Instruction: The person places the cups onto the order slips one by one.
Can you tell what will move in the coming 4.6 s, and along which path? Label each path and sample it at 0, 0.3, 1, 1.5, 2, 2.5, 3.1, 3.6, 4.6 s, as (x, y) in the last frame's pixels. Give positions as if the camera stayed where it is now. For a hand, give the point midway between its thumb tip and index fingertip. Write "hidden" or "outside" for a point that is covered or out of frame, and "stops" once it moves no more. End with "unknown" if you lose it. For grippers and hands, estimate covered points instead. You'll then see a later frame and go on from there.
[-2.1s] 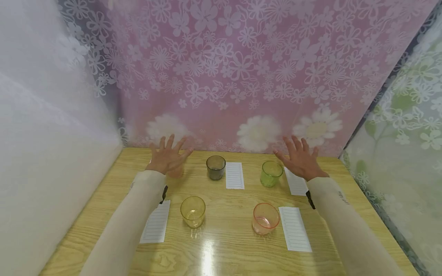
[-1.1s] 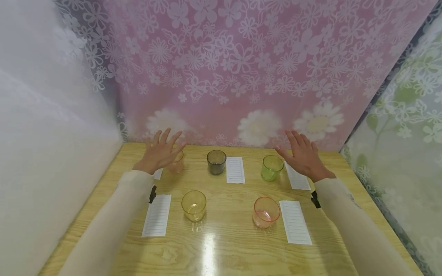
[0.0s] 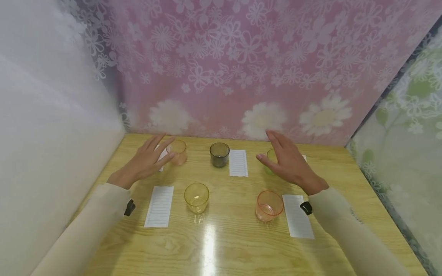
left hand: (179, 145) (175, 148) (163, 160) (160, 171) (158, 184) (159, 199) (158, 204) stops
right hand: (267, 143) (256, 147) (232, 159) (220, 171) (209, 181) (204, 189) (200, 194) stops

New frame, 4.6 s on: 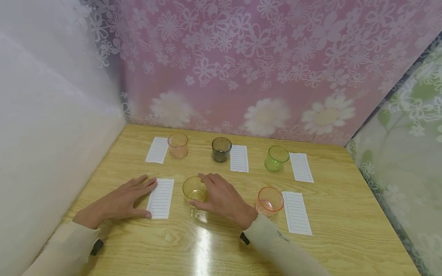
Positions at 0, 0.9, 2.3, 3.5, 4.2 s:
yellow transparent cup: (195, 191) (184, 186) (157, 190) (154, 190) (162, 190)
left hand: (160, 199) (160, 197) (160, 199) (160, 197) (156, 187)
right hand: (200, 188) (189, 185) (161, 188) (160, 186) (174, 179)

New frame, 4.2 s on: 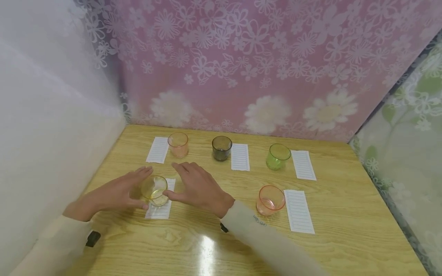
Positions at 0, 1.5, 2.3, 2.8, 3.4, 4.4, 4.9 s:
left hand: (156, 188) (216, 165) (249, 175) (265, 182) (274, 190) (277, 197) (276, 199)
right hand: (174, 179) (246, 166) (281, 169) (299, 181) (304, 198) (306, 208) (304, 209)

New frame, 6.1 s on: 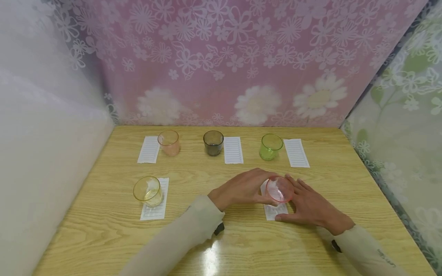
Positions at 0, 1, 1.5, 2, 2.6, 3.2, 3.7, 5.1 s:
left hand: (283, 191) (284, 191) (282, 182) (280, 168) (279, 154) (278, 147) (276, 144) (272, 142)
right hand: (281, 198) (281, 198) (296, 187) (304, 167) (304, 154) (305, 152) (305, 151) (301, 157)

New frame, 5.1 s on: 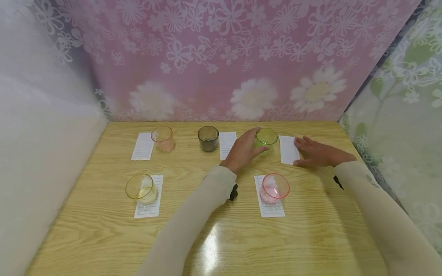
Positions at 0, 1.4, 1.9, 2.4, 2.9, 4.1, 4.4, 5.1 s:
green transparent cup: (265, 142) (277, 145) (280, 146) (277, 146) (276, 145) (273, 149) stops
white paper order slip: (289, 150) (280, 159) (275, 158) (274, 157) (274, 157) (270, 161) stops
left hand: (269, 138) (279, 140) (283, 141) (281, 141) (280, 141) (274, 137) (268, 133) (242, 123)
right hand: (299, 152) (288, 158) (283, 156) (283, 156) (282, 155) (290, 144) (288, 139) (261, 127)

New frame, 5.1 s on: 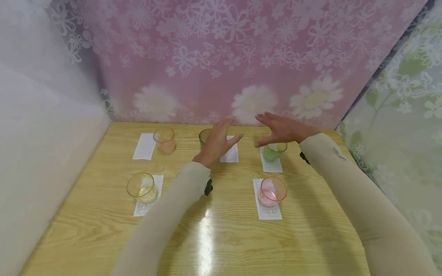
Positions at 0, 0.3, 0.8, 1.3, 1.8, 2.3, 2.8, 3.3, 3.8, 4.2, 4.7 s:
dark gray transparent cup: (205, 139) (205, 139) (205, 139) (205, 139) (211, 141) (211, 140) (220, 140) (227, 142) stops
left hand: (243, 126) (234, 124) (223, 126) (219, 131) (219, 133) (219, 133) (228, 132) (235, 136) (237, 137) (237, 136) (230, 129)
right hand: (261, 131) (250, 135) (241, 141) (237, 146) (239, 146) (238, 149) (235, 152) (236, 153) (237, 154) (237, 154) (241, 143)

